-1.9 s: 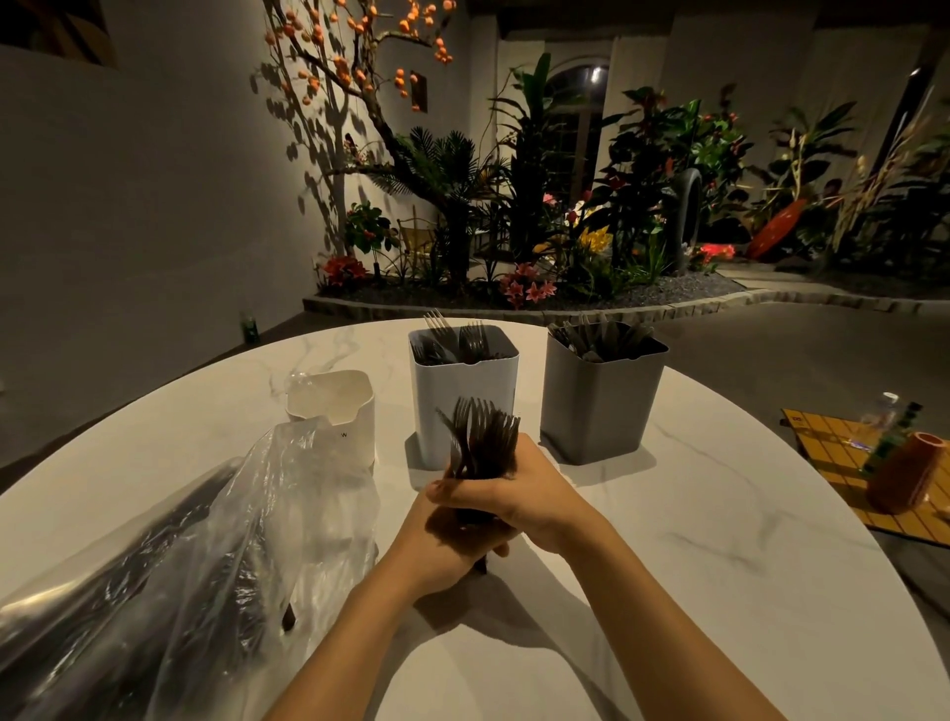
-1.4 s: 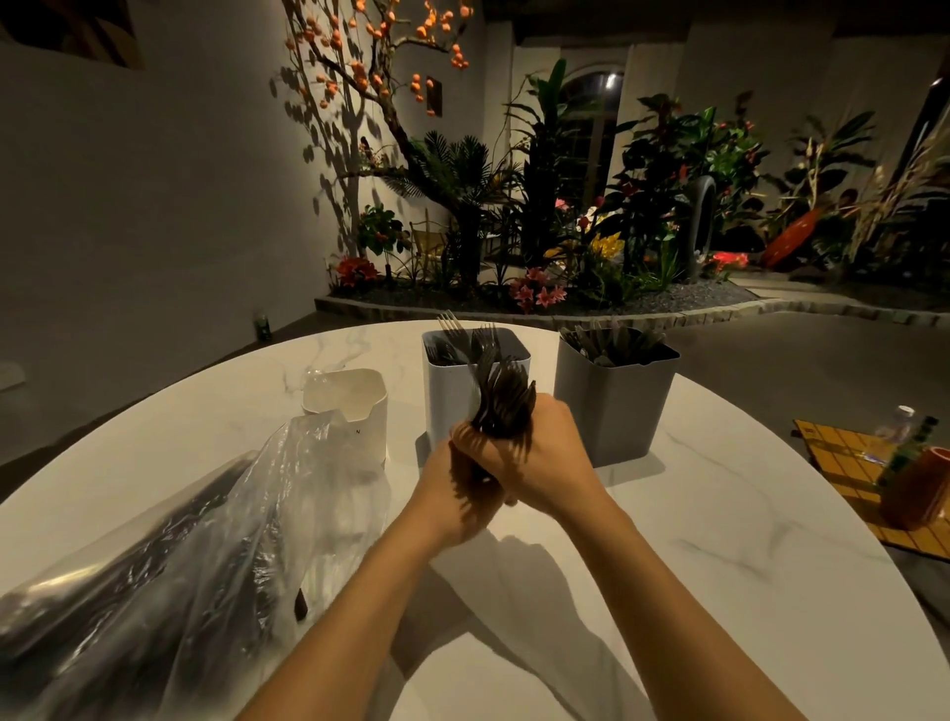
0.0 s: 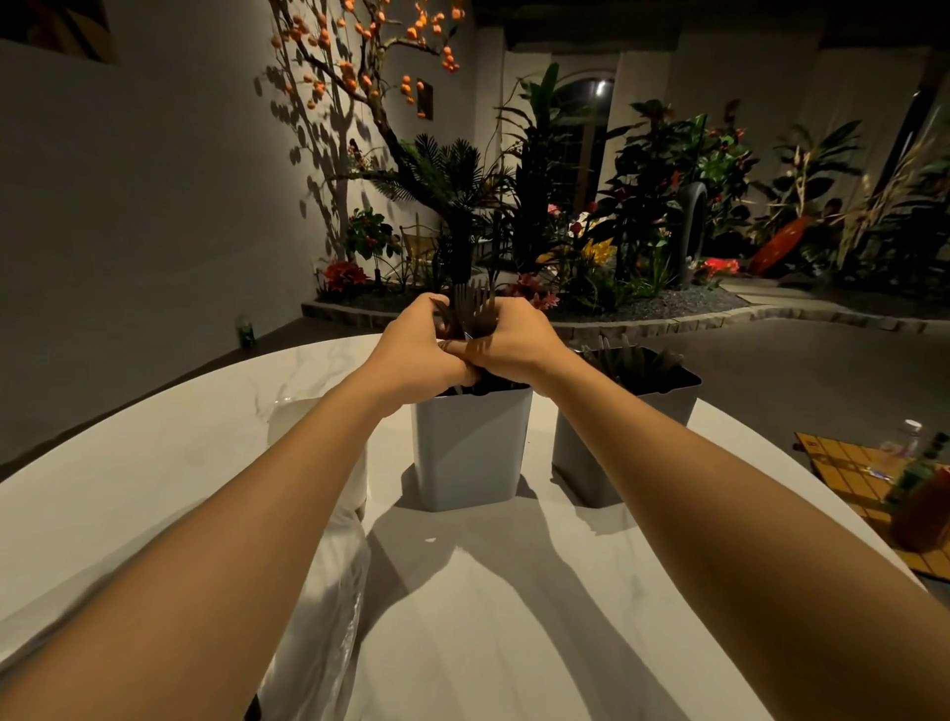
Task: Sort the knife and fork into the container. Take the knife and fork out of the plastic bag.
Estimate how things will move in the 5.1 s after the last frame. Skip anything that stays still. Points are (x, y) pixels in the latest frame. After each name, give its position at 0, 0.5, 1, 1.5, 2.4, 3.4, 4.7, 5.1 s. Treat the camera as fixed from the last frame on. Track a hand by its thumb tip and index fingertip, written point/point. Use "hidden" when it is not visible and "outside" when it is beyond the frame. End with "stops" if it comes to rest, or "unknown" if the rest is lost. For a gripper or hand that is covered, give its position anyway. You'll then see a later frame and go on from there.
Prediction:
bunch of black plastic forks: (475, 324) (482, 369) (482, 369) hidden hidden hidden hidden hidden
clear plastic bag of cutlery: (297, 624) (297, 624) (297, 624) (297, 624) (156, 671) (176, 661) (202, 683) (185, 683)
left hand: (478, 383)/(456, 305) (468, 347)/(438, 287) (460, 353)/(449, 300) (443, 458)/(453, 464) outside outside/(96, 701) outside outside
right hand: (438, 342)/(457, 332) (461, 304)/(475, 266) (484, 307)/(492, 290) (463, 397)/(452, 391) (198, 704)/(247, 704) outside/(144, 689) (250, 684)/(236, 702) (300, 655)/(259, 679)

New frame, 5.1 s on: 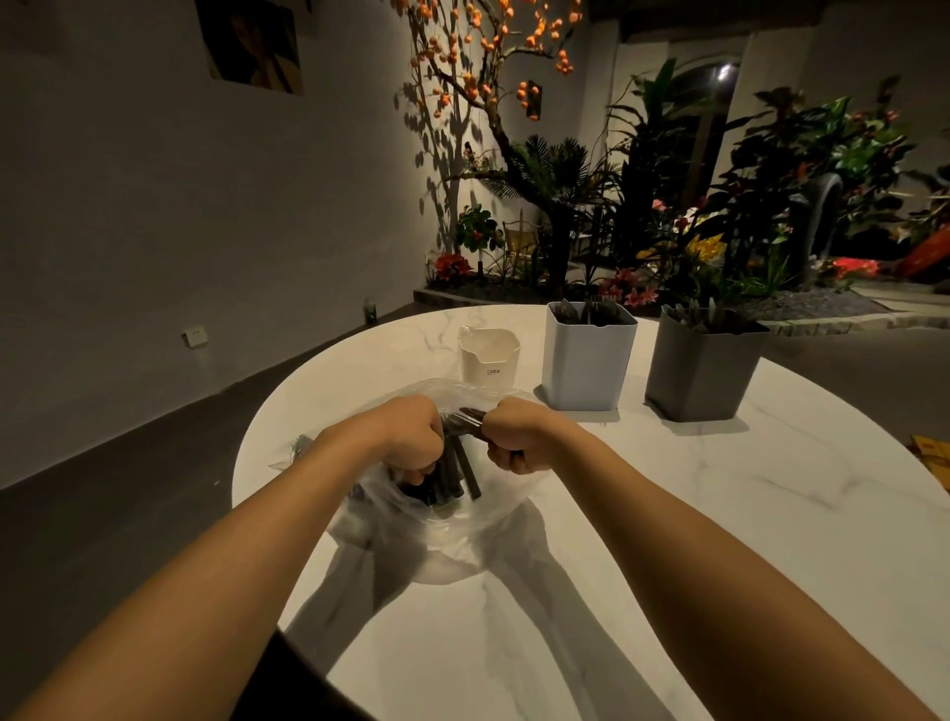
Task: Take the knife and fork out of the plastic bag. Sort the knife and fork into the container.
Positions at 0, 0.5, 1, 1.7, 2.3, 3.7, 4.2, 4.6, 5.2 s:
bunch of black plastic knives: (475, 424) (518, 431) (542, 457) (610, 477) (677, 515) (620, 440) (620, 447) (625, 420) (624, 427)
clear plastic bag of cutlery: (416, 476) (396, 461) stops
left hand: (416, 444)/(435, 465) (521, 431)/(501, 486) (573, 428)/(593, 475) (620, 455)/(630, 467) (696, 503)/(718, 520) (633, 454)/(646, 474) (630, 457)/(654, 470) (615, 436)/(634, 444) unknown
right hand: (503, 437)/(489, 437) (538, 441)/(537, 463) (577, 500)/(567, 485) (616, 530)/(626, 469) (737, 481)/(719, 497) (624, 427)/(611, 426) (626, 432)/(622, 429) (599, 418)/(599, 410) (591, 416)/(601, 414)

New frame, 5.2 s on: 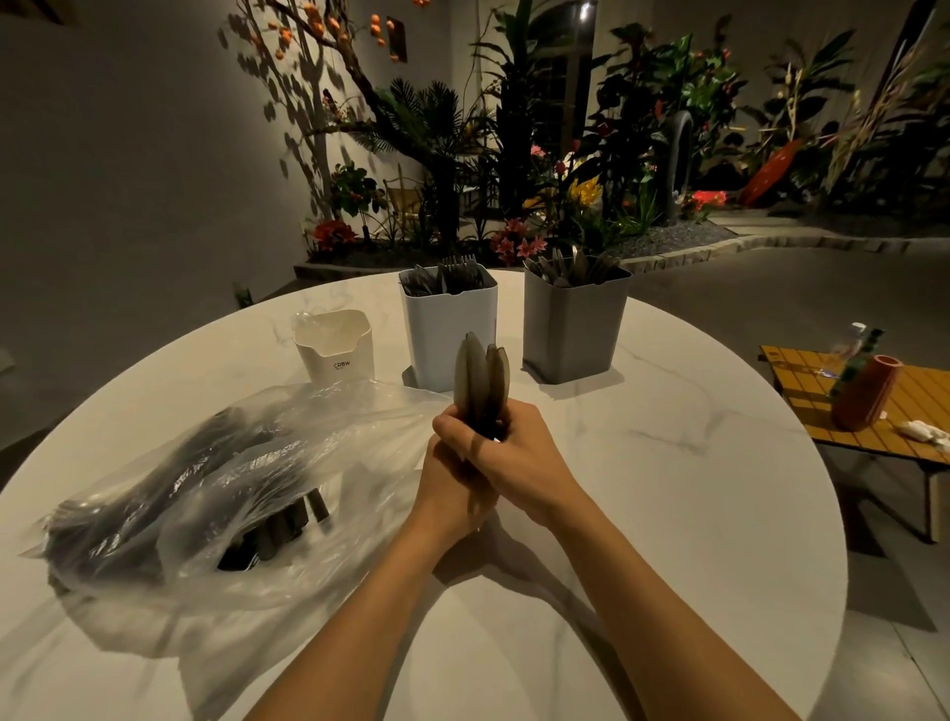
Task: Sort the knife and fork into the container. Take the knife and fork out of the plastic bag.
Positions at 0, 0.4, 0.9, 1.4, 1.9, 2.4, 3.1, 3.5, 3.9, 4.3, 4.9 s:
bunch of black plastic knives: (481, 416) (489, 414) (540, 373) (620, 227) (621, 180) (590, 260) hidden hidden hidden hidden hidden
right hand: (441, 412)/(454, 405) (451, 403)/(459, 398) (506, 368)/(503, 372) (588, 217)/(595, 237) (598, 168)/(608, 195) (560, 249)/(602, 257) (513, 341)/(521, 355) (337, 437)/(334, 453) (338, 463)/(325, 464) (302, 460)/(315, 468) (242, 467)/(259, 475)

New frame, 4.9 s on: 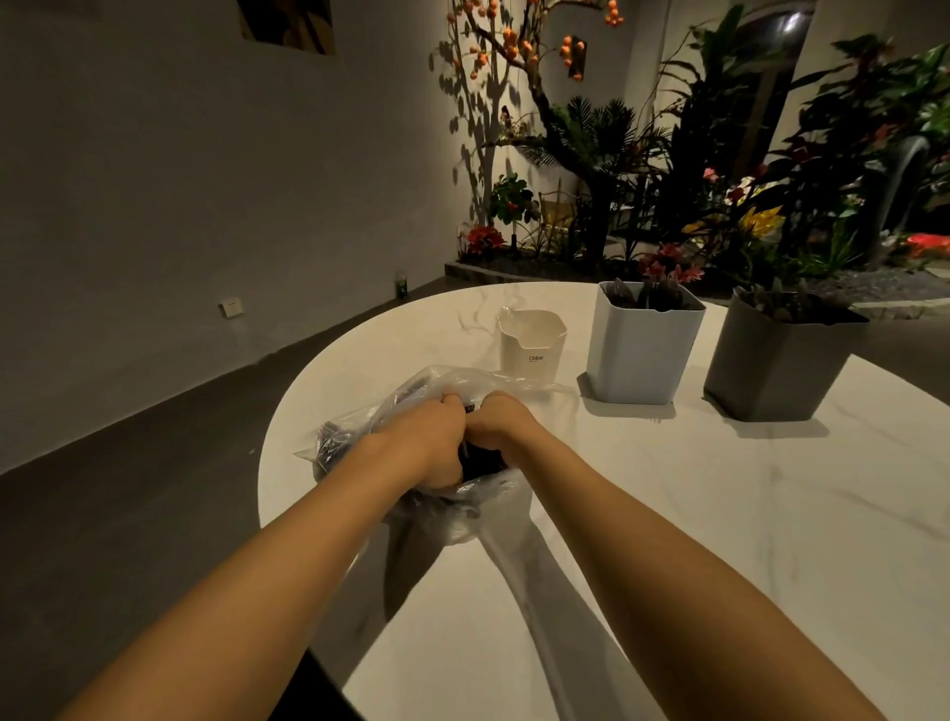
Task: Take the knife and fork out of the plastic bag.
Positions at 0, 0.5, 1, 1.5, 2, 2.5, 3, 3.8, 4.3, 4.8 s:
mixed bunch of black forks and knives: hidden hidden hidden hidden hidden hidden hidden (497, 430) (502, 425) (498, 396)
left hand: (452, 469)/(451, 412) (463, 475)/(444, 431) (468, 471)/(456, 430) (433, 452)/(428, 421) (459, 481)/(446, 446) (452, 481)/(439, 438) (468, 485)/(447, 439) (476, 506)/(450, 404) (478, 495)/(447, 394) (450, 435)/(448, 374)
right hand: (456, 428)/(472, 437) (447, 447)/(461, 451) (459, 434)/(458, 440) (431, 443)/(446, 440) (454, 447)/(467, 453) (434, 437)/(444, 449) (441, 441)/(455, 448) (482, 431)/(483, 438) (481, 418)/(475, 423) (472, 388)/(458, 392)

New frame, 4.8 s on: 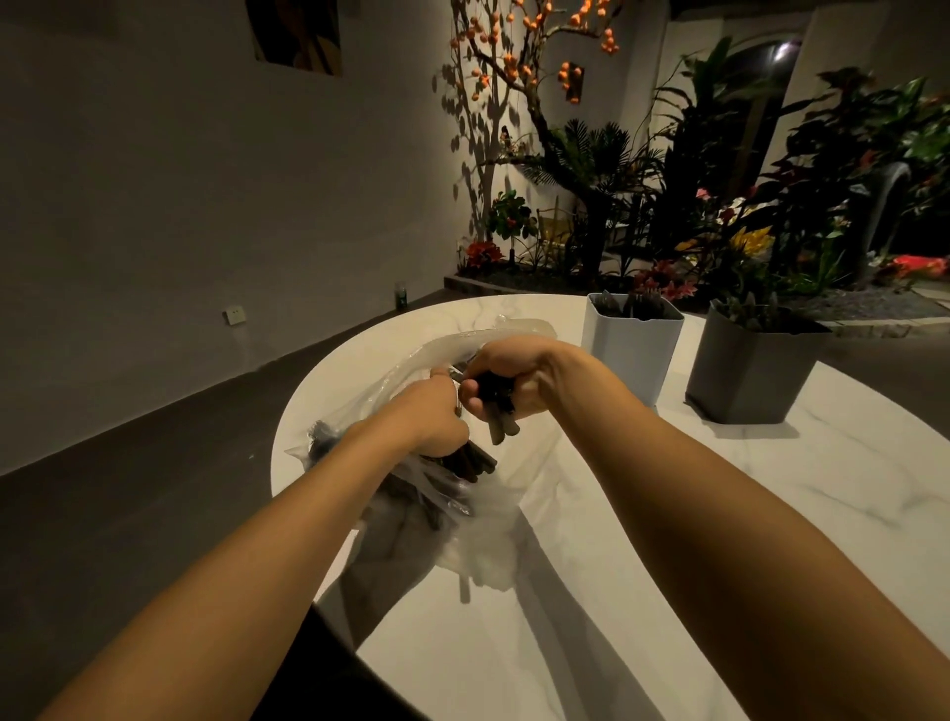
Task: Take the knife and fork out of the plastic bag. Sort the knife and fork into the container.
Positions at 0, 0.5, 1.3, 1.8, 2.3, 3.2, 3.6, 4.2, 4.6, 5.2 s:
mixed bunch of black forks and knives: (493, 392) (529, 447) (659, 355) (625, 373) (608, 387) (594, 404) (592, 406) (595, 412) (601, 414) (609, 421)
clear plastic spoons: hidden hidden hidden hidden hidden (646, 383) (636, 390) (640, 393) (649, 394) (662, 395)
clear plastic bag of cutlery: (423, 453) (445, 472) (443, 448) stops
left hand: (449, 427)/(448, 373) (446, 415)/(446, 426) (651, 315)/(604, 335) (663, 376)/(668, 381) (631, 378)/(642, 370) (616, 382)/(625, 392) (621, 389)/(622, 397) (622, 388)/(630, 418) (632, 390)/(640, 420) (640, 400)/(642, 436)
right hand: (470, 385)/(456, 389) (499, 446)/(498, 459) (641, 356)/(635, 367) (623, 408)/(619, 386) (614, 398)/(599, 379) (633, 387)/(632, 386) (629, 389)/(619, 381) (629, 402)/(615, 393) (631, 401)/(618, 401) (638, 402)/(627, 412)

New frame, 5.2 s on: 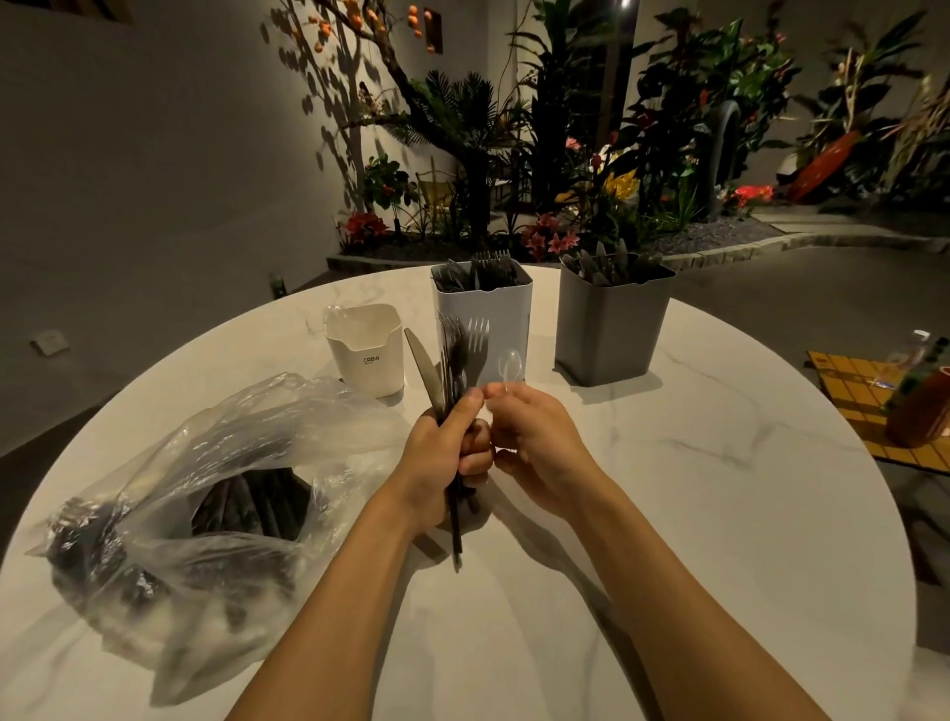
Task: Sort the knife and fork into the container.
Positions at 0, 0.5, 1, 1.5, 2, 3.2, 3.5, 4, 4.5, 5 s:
mixed bunch of black forks and knives: (453, 424) (454, 431) (440, 426) (389, 399) (346, 388) (314, 393) (327, 392) (399, 402) (413, 405) (419, 413)
clear plastic spoons: (508, 381) (501, 390) (526, 380) (467, 345) (388, 263) (352, 318) hidden hidden hidden hidden
left hand: (485, 391)/(491, 435) (477, 413)/(488, 442) (466, 397)/(487, 412) (404, 368)/(419, 388) (358, 359)/(377, 374) (318, 362)/(343, 377) (336, 357)/(356, 370) (417, 389)/(420, 415) (424, 384)/(447, 413) (421, 399)/(450, 416)
right hand: (484, 394)/(474, 408) (472, 409)/(464, 421) (502, 386)/(489, 397) (444, 340)/(435, 368) (362, 270)/(375, 304) (354, 344)/(360, 321) (370, 329)/(355, 306) (402, 372)/(395, 378) (417, 359)/(407, 366) (412, 365)/(410, 374)

